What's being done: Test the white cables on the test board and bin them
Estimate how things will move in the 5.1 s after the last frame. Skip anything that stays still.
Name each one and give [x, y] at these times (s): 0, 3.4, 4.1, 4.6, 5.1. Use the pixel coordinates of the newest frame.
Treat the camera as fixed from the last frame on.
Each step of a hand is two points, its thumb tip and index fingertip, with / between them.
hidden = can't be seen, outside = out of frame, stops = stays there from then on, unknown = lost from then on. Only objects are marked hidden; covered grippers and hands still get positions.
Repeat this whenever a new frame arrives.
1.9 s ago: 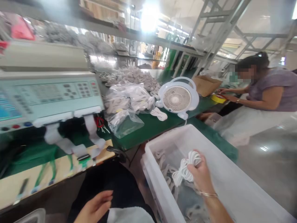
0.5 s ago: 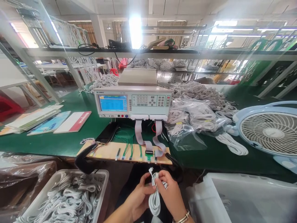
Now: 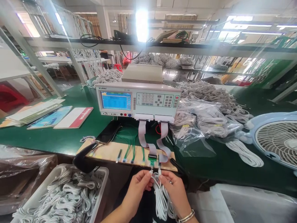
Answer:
coiled white cable: [171, 208] [140, 193] [154, 200] [164, 199] [160, 198]
left hand: [150, 173]/[152, 178] [135, 194]/[134, 203] [154, 188]/[152, 177] [153, 181]/[153, 174] [152, 172]/[151, 177]
right hand: [160, 175]/[158, 174] outside/[114, 222] [160, 189]/[160, 186] [159, 174]/[157, 173] [160, 184]/[160, 173]

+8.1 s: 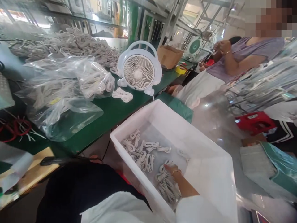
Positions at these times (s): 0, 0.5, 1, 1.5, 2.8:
coiled white cable: hidden [159, 153] outside outside [18, 222]

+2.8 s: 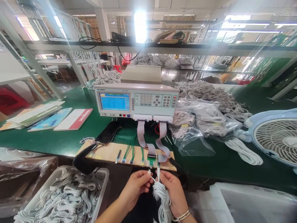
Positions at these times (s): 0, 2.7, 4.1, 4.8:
coiled white cable: hidden [137, 196] [164, 203] [162, 198]
left hand: [151, 174]/[152, 176] [137, 211]/[140, 199] [154, 184]/[154, 179] [152, 173]/[149, 178]

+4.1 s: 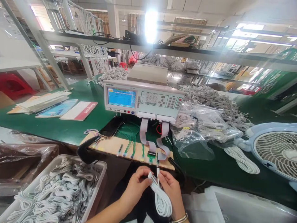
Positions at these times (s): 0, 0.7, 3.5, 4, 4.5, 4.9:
coiled white cable: hidden hidden hidden hidden outside [169, 217]
coiled white cable: hidden hidden hidden hidden outside [196, 215]
left hand: [153, 179]/[153, 175] [151, 168]/[149, 173] [113, 187]/[115, 181] unknown

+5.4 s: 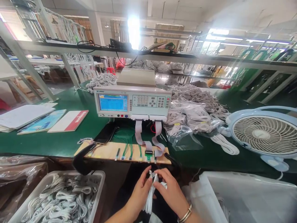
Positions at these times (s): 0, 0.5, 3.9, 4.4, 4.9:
coiled white cable: [150, 193] [159, 190] hidden hidden hidden
coiled white cable: [164, 185] hidden [140, 177] [151, 185] [158, 189]
left hand: [153, 176]/[151, 168] [152, 170]/[150, 173] [140, 179]/[140, 184] [155, 183]/[149, 167] [156, 176]/[155, 175]
right hand: [157, 182]/[155, 175] [157, 168]/[156, 171] [134, 201]/[128, 200] [157, 177]/[156, 175] [158, 174]/[157, 173]

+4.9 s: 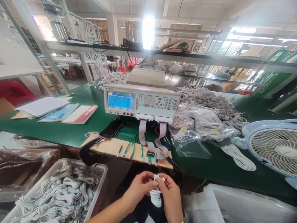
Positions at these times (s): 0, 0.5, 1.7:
coiled white cable: [156, 193] [155, 187] [153, 181]
left hand: [155, 179]/[154, 178] [153, 174]/[152, 176] [150, 167]/[147, 173]

